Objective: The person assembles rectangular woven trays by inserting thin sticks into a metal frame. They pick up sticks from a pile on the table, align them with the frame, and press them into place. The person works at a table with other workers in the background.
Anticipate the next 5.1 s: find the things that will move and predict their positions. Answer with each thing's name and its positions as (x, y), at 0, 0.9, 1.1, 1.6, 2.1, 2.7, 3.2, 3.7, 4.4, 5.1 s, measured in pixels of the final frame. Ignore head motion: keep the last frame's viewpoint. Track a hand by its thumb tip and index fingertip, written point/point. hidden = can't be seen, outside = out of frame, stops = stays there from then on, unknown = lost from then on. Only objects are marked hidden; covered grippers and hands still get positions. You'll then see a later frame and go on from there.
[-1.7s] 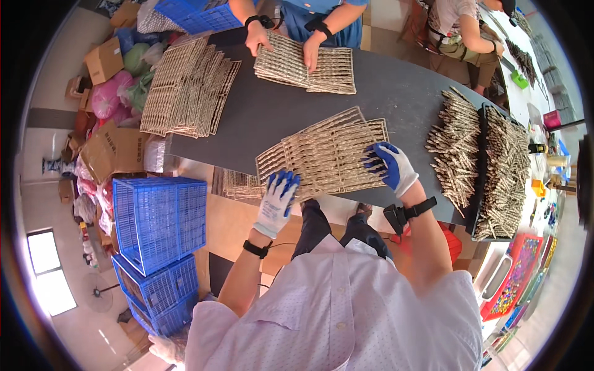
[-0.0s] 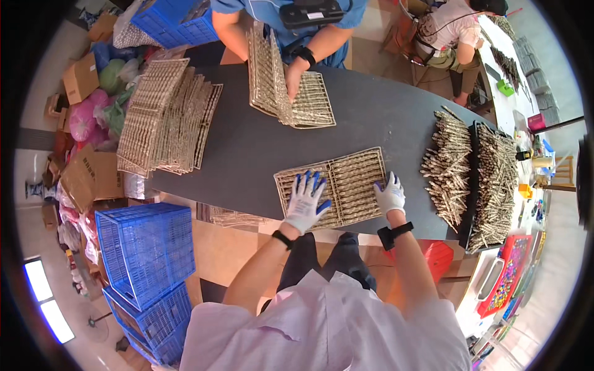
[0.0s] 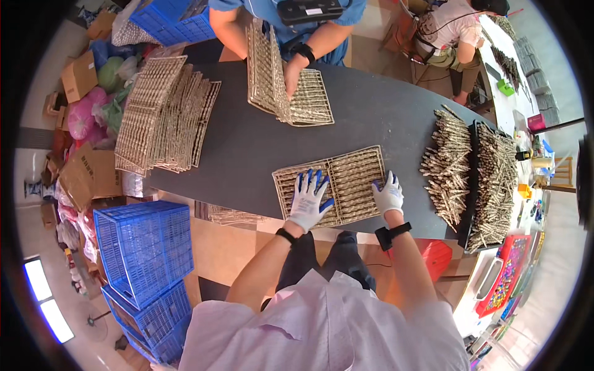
right hand: (374, 185)/(393, 171) (376, 160)/(376, 163) (369, 153)/(371, 156) (363, 146)/(368, 150) (367, 148)/(373, 149) (366, 146)/(371, 149) (381, 168)/(391, 160) (344, 192)/(345, 168) (343, 190)/(344, 167) (342, 187)/(344, 165)

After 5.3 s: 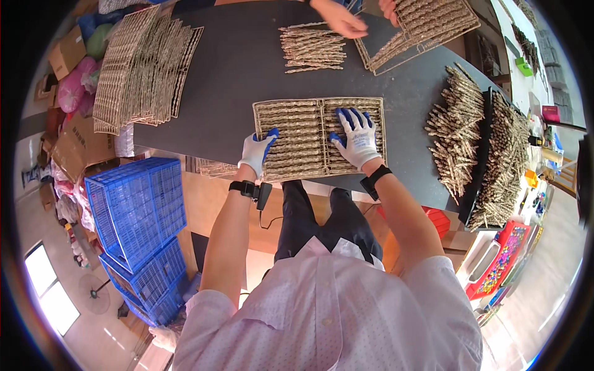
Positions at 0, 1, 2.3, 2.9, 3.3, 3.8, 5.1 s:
rectangular metal frame with sticks: (321, 137) (321, 136) (320, 131) (318, 132) (317, 132) (315, 126) (318, 132)
large bundle of twisted sticks: hidden (353, 131) (352, 126) (348, 124) (348, 121) stops
left hand: (273, 134)/(269, 132) (269, 131)/(266, 129) (267, 119)/(264, 116) (264, 119)/(261, 115) (266, 124)/(263, 121) (260, 123)/(256, 121) (267, 126)/(270, 127)
right hand: (334, 140)/(340, 111) (339, 154)/(335, 120) (337, 146)/(340, 112) (340, 144)/(341, 109) (341, 142)/(342, 105) (342, 132)/(342, 102) (345, 127)/(344, 105)

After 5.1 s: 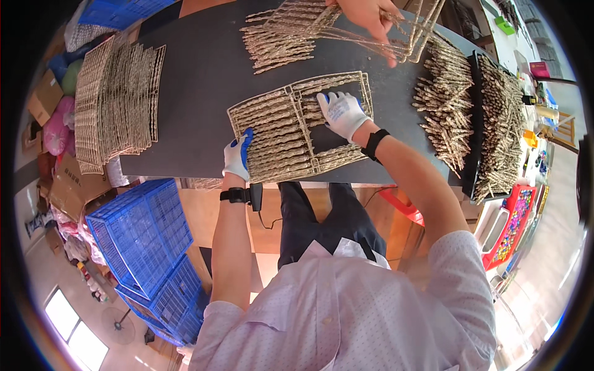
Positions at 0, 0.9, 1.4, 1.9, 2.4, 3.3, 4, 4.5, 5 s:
large bundle of twisted sticks: (327, 108) (369, 84) (430, 108) (456, 107) (453, 112) hidden hidden hidden hidden
small bunch of twisted sticks: hidden (340, 111) (340, 111) (340, 111) (340, 111) (343, 103) (376, 138) (439, 165) (438, 160)
left hand: (247, 132)/(251, 132) (249, 139)/(249, 138) (243, 137)/(242, 134) (244, 136)/(242, 133) (253, 135)/(252, 134) (267, 142)/(259, 139) (263, 142)/(257, 142) (253, 141)/(250, 141) (251, 134)/(251, 139)
right hand: (328, 117)/(323, 95) (353, 103)/(362, 75) (418, 119)/(430, 101) (455, 123)/(461, 93) (464, 134)/(476, 102) (342, 115)/(351, 92) (380, 148)/(373, 137) (435, 173)/(434, 164) (433, 170)/(440, 166)

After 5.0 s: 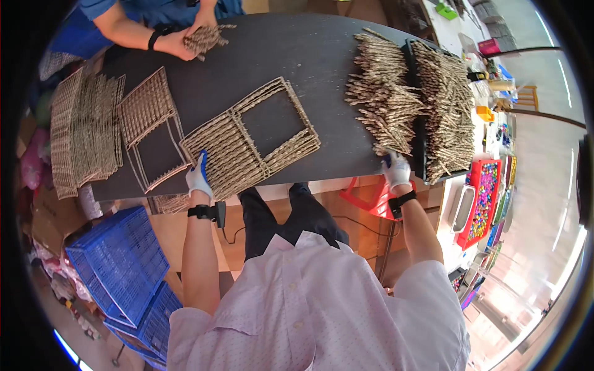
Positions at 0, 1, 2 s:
rectangular metal frame with sticks: (249, 140) (274, 136) (272, 134)
left hand: (202, 151)/(204, 156) (224, 172)/(208, 160) (224, 166)/(209, 156)
right hand: (383, 161)/(390, 156) (335, 112)/(335, 104) (286, 140)/(278, 119)

